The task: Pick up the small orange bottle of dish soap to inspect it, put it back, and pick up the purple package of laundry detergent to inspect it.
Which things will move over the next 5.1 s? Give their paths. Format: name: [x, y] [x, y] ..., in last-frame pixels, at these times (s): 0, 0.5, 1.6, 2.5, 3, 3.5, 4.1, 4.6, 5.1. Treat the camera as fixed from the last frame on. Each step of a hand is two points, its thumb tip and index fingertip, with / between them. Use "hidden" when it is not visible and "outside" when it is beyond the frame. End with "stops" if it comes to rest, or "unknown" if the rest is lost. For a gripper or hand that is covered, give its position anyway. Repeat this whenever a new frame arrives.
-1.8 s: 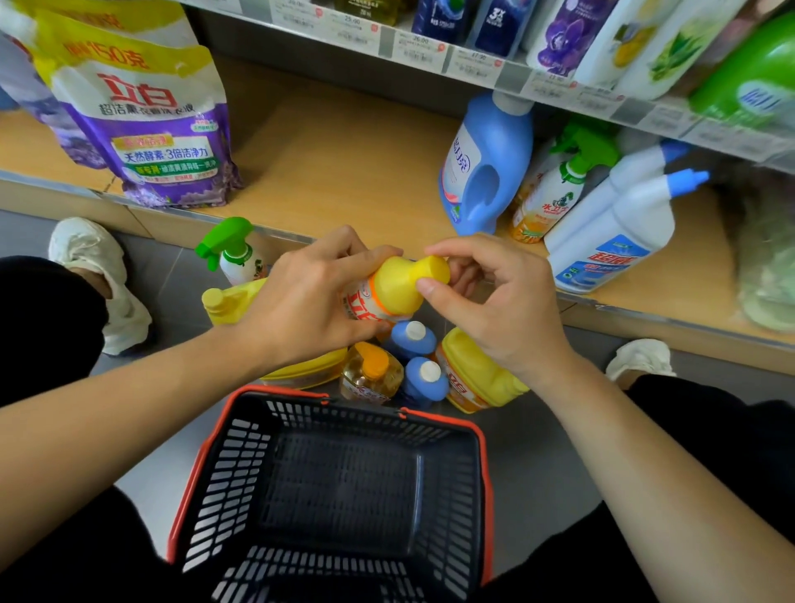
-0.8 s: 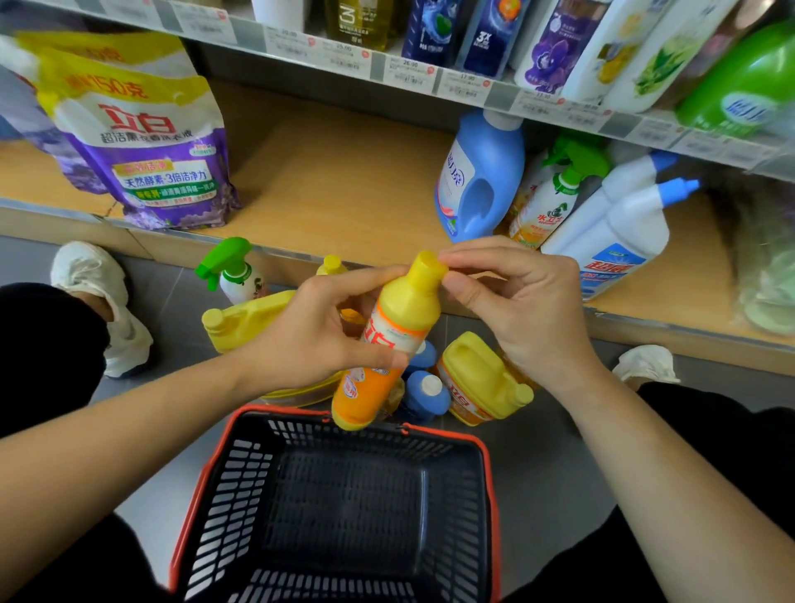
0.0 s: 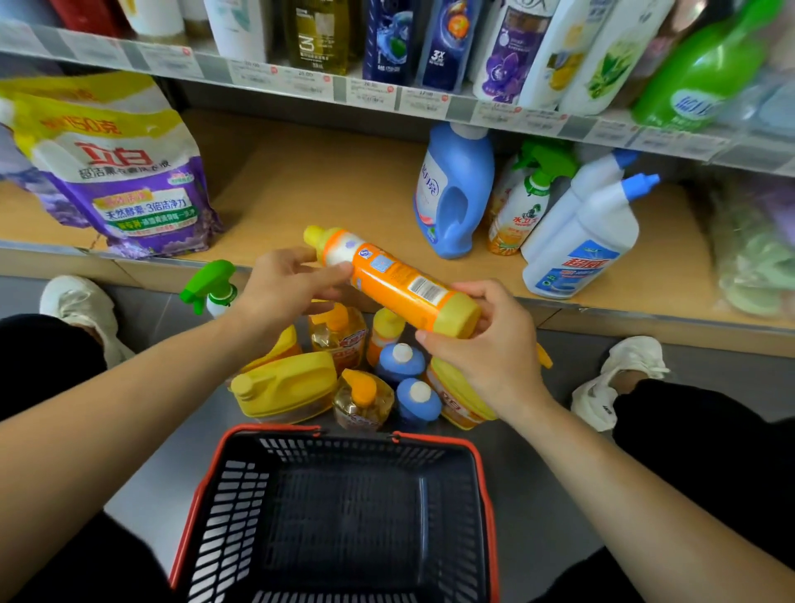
small orange dish soap bottle: [393, 281] [421, 277] [415, 365] [404, 307] [319, 253] [278, 291] [290, 243] [253, 266] [242, 276]
left hand: [350, 263]/[340, 260] [378, 301]/[359, 256] [384, 326]/[398, 290] [351, 395]/[364, 353] [243, 253]/[246, 242] [240, 248]/[254, 216] [223, 317]/[221, 304] [237, 350]/[240, 334] [241, 274]/[222, 241]
right hand: [415, 338]/[446, 289] [443, 294]/[472, 240] [414, 313]/[392, 279] [441, 227]/[440, 206] [398, 261]/[402, 244] [289, 343]/[288, 286] [268, 286]/[289, 231] [243, 285]/[252, 255] [244, 307]/[254, 280]

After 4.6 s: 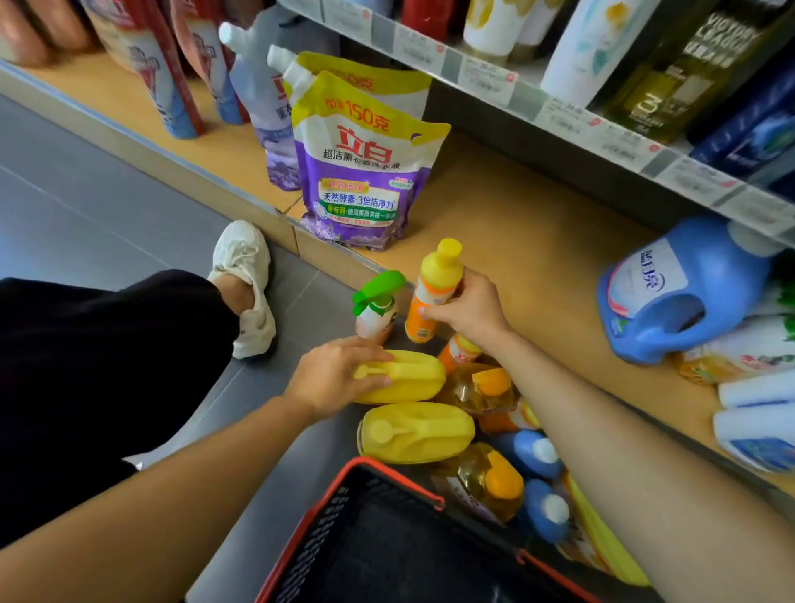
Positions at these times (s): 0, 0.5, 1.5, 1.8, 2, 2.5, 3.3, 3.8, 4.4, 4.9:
small orange dish soap bottle: [432, 293] [426, 303] [417, 321] [417, 321] [417, 321] [417, 321] hidden hidden hidden hidden
purple and yellow laundry detergent pouch: [360, 168] [360, 168] [360, 168] [361, 171] [360, 173] [399, 174] [636, 564] outside outside [690, 587]
left hand: [391, 376]/[393, 356] [437, 308]/[426, 264] [381, 225]/[381, 220] [314, 113]/[285, 81] [315, 116]/[313, 108] [384, 69]/[366, 78] [719, 499]/[702, 440] [756, 556]/[733, 507] [733, 545]/[788, 569] [720, 550]/[684, 500]
right hand: [417, 309]/[435, 281] [411, 333]/[426, 306] [437, 285]/[451, 248] [412, 153]/[442, 121] [423, 142]/[424, 148] [505, 147]/[500, 152] [767, 494]/[740, 536] [794, 567]/[750, 578] outside/[760, 583] outside

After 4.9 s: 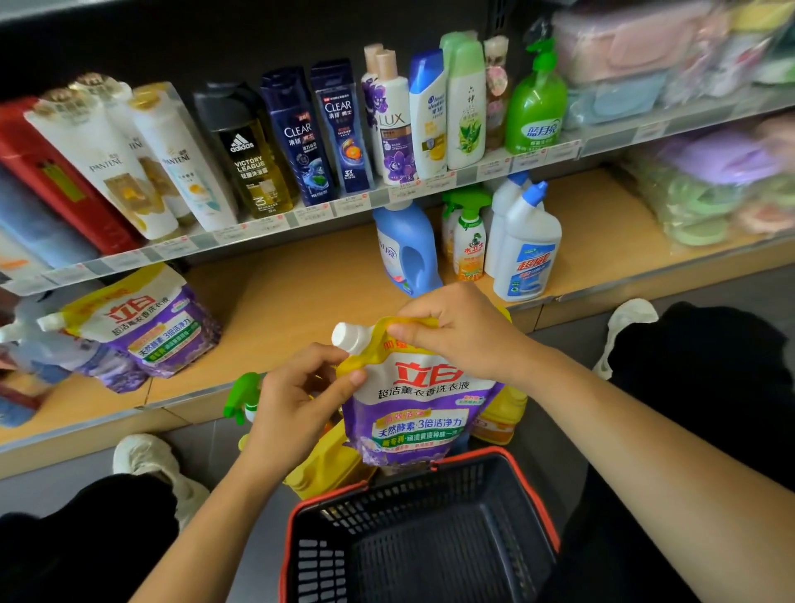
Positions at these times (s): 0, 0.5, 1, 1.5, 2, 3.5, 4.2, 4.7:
purple and yellow laundry detergent pouch: [416, 395] [363, 381] [380, 369] [398, 393] [386, 348] [384, 350] [414, 333] [383, 353]
left hand: [355, 373]/[352, 365] [337, 337]/[341, 347] [338, 310]/[332, 302] [311, 324]/[326, 293] [295, 326]/[248, 296] [357, 373]/[327, 352] [360, 444]/[371, 399] [304, 362]/[308, 351]
right hand: [389, 322]/[398, 343] [371, 366]/[393, 342] [401, 327]/[414, 359] [405, 347]/[412, 365] [413, 305]/[409, 318] [440, 310]/[436, 304] [437, 280]/[425, 284] [409, 306]/[423, 318]

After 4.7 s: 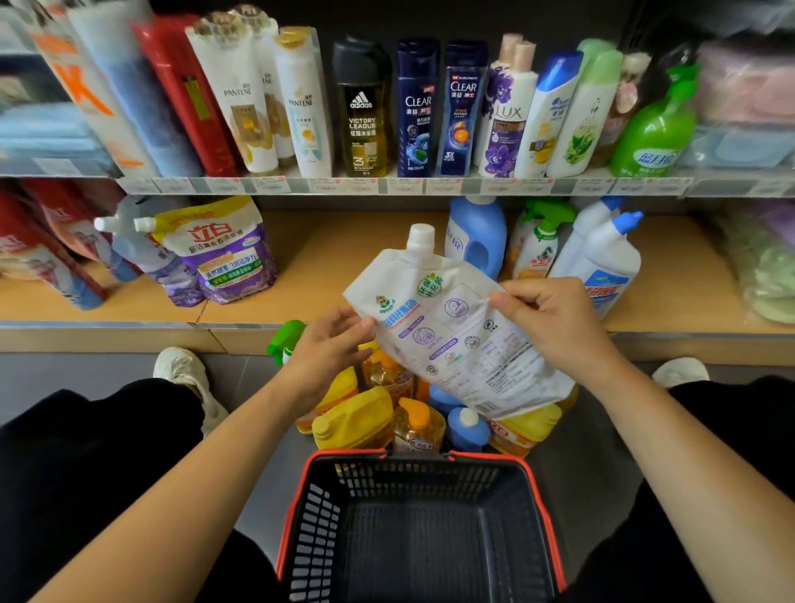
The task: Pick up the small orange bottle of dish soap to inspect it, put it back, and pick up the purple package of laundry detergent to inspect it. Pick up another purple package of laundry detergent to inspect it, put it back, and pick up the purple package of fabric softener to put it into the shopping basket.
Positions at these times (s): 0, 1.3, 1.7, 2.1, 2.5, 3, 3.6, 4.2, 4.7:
purple and yellow laundry detergent pouch: [450, 333] [292, 247] [284, 258] [293, 260] [300, 259] stops
purple and yellow laundry detergent pouch: [220, 249] [220, 249] [235, 253] [239, 267] [247, 281] [285, 294] [442, 350] [446, 345] [457, 385]
left hand: [372, 321]/[372, 313] [245, 235]/[252, 242] [193, 228]/[193, 214] [188, 236]/[182, 233] [189, 231]/[191, 238] [194, 199]/[202, 205] [344, 305]/[353, 298] [443, 302]/[436, 300] [472, 318]/[475, 299]
right hand: [490, 295]/[498, 311] [267, 285]/[288, 239] [276, 264]/[283, 239] [304, 256]/[309, 248] [297, 276]/[314, 249] [314, 225]/[318, 241] [467, 263]/[458, 284] [548, 258]/[564, 228] [491, 301]/[482, 308]

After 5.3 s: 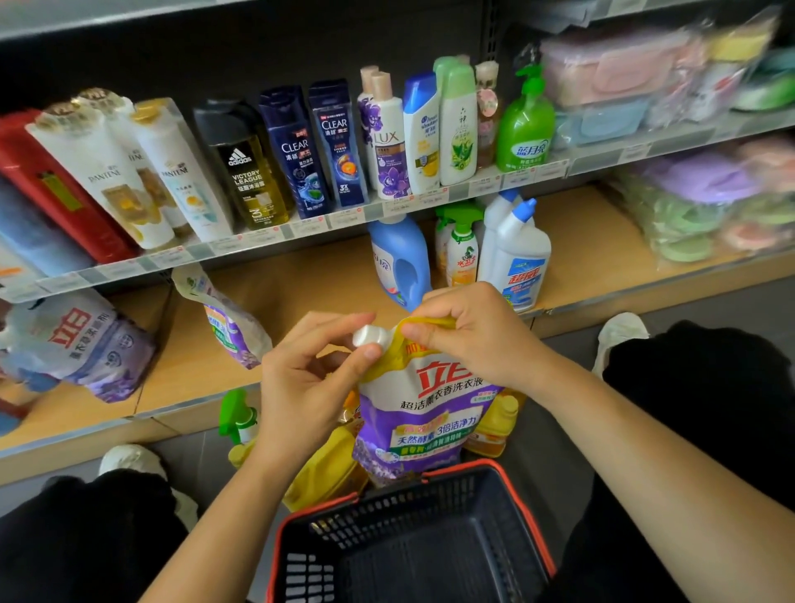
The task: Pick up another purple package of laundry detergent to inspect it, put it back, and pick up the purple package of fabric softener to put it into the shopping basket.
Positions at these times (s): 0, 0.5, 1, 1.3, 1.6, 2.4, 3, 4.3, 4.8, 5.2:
purple and yellow laundry detergent pouch: [422, 400] [422, 416] [422, 404] [411, 392] [353, 393] [387, 408] [371, 403] [379, 368] [384, 366] [395, 373]
left hand: [374, 345]/[371, 316] [369, 353]/[376, 353] [362, 362]/[365, 336] [378, 363]/[366, 391] [336, 333]/[341, 356] [361, 344]/[368, 337] [363, 331]/[369, 347] [340, 309]/[341, 311] [341, 314]/[344, 314] [343, 326]/[344, 316]
right hand: [404, 326]/[414, 345] [389, 356]/[391, 364] [400, 332]/[393, 340] [408, 306]/[398, 303] [375, 396]/[397, 375] [404, 372]/[426, 395] [415, 326]/[405, 345] [419, 460]/[411, 446] [417, 408]/[423, 368] [431, 345]/[422, 347]

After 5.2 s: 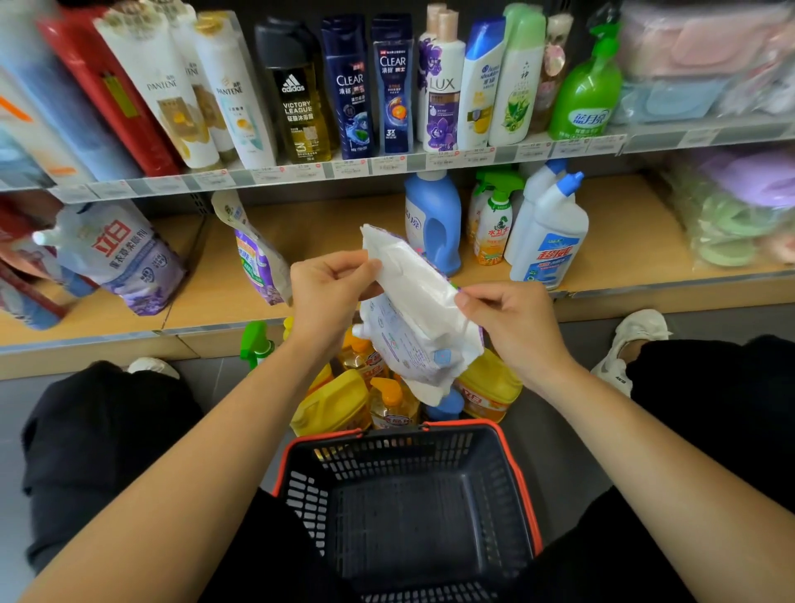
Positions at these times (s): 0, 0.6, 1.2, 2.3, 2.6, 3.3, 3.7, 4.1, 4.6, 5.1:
purple and yellow laundry detergent pouch: [256, 252] [256, 252] [256, 252] [256, 252] [256, 252] [256, 252] [228, 243] stops
purple and yellow laundry detergent pouch: [419, 317] [416, 332] [332, 308] [308, 240] [317, 255] [315, 247] [309, 248] [300, 243] [294, 220] [262, 211]
left hand: [376, 265]/[378, 255] [412, 325]/[411, 304] [284, 242]/[280, 239] [249, 284]/[244, 278] [292, 259]/[289, 242] [281, 263]/[280, 269] [252, 276]/[243, 270] [269, 280]/[251, 260] [251, 280]/[237, 277] [244, 263]/[223, 260]
right hand: [459, 295]/[449, 296] [415, 272]/[411, 271] [413, 383]/[412, 366] [270, 181]/[275, 185] [276, 212]/[275, 213] [327, 284]/[333, 247] [319, 292]/[332, 255] [290, 278]/[311, 248] [307, 262]/[323, 240] [269, 274]/[282, 247]

